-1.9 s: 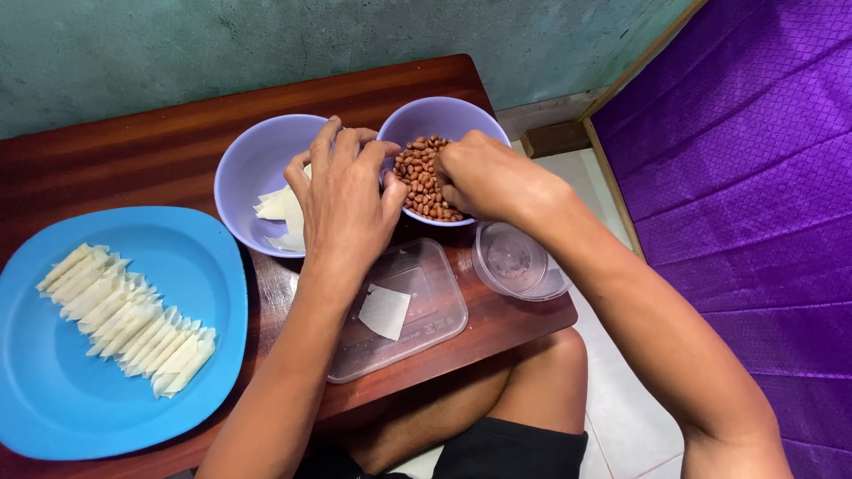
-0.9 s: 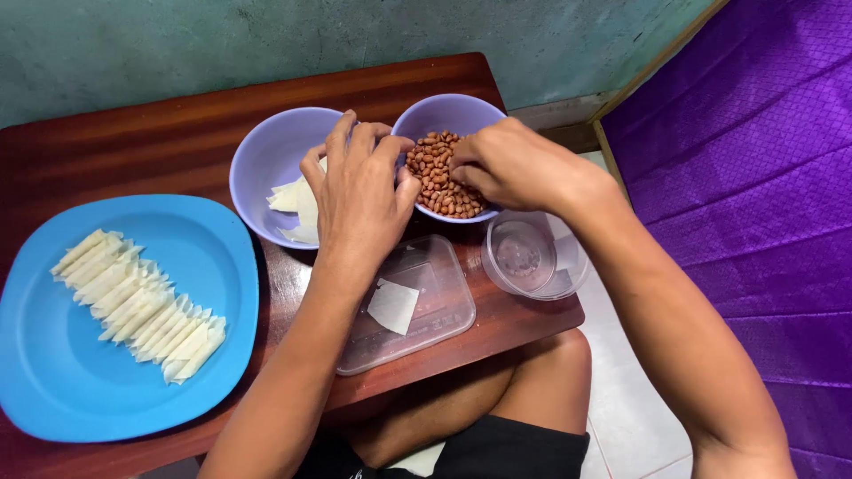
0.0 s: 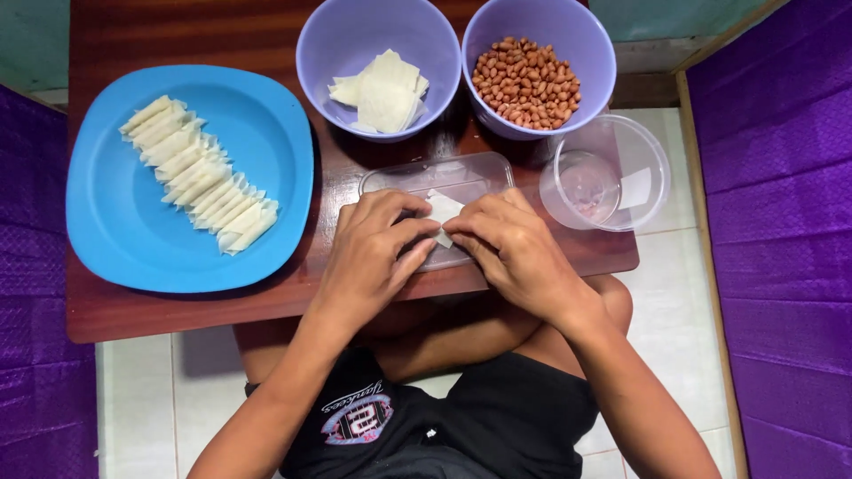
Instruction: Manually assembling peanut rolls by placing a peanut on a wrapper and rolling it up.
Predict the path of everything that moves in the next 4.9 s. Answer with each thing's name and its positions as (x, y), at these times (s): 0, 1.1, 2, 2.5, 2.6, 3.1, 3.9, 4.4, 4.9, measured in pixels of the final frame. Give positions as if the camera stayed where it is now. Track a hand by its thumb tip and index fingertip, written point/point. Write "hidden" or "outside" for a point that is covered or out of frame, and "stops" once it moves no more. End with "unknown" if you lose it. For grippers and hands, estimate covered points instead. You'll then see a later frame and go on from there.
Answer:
left hand: (435, 241)/(437, 231) (443, 243)/(439, 227) (439, 237)/(434, 233) (434, 239)/(430, 226) (433, 235)/(429, 226) (432, 231)/(428, 227) (435, 228)/(430, 225) (431, 225)/(429, 220) (430, 222)/(427, 220)
right hand: (454, 235)/(446, 231) (453, 234)/(444, 226) (451, 233)/(443, 233) (445, 228)/(442, 226) (444, 227)/(442, 225) (441, 227)/(444, 227) (444, 225)/(442, 224) (442, 219)/(440, 220) (442, 217)/(440, 218)

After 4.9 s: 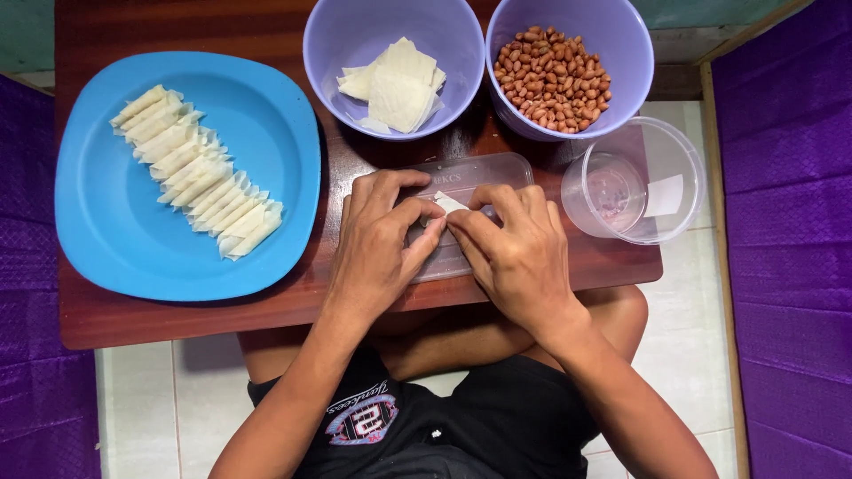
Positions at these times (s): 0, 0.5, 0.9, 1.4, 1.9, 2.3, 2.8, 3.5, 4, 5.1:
small white spring roll wrapper: (447, 205) (444, 205) (440, 204) (439, 202) (467, 245) (459, 230) (454, 224) (459, 242) (467, 241) (486, 240)
left hand: (442, 223)/(438, 220) (442, 220)/(437, 211) (415, 200)/(419, 183) (409, 197)/(418, 178) (466, 249)/(478, 230) (463, 233)/(463, 228) (465, 234)/(454, 228) (477, 264)/(476, 236) (468, 238)/(467, 224) (502, 257)/(503, 236)
right hand: (455, 218)/(453, 219) (455, 213)/(453, 214) (458, 216)/(447, 207) (454, 204)/(443, 199) (473, 238)/(458, 258) (489, 231)/(463, 235) (469, 245)/(458, 227) (465, 255)/(452, 253) (471, 250)/(457, 244) (490, 254)/(475, 249)

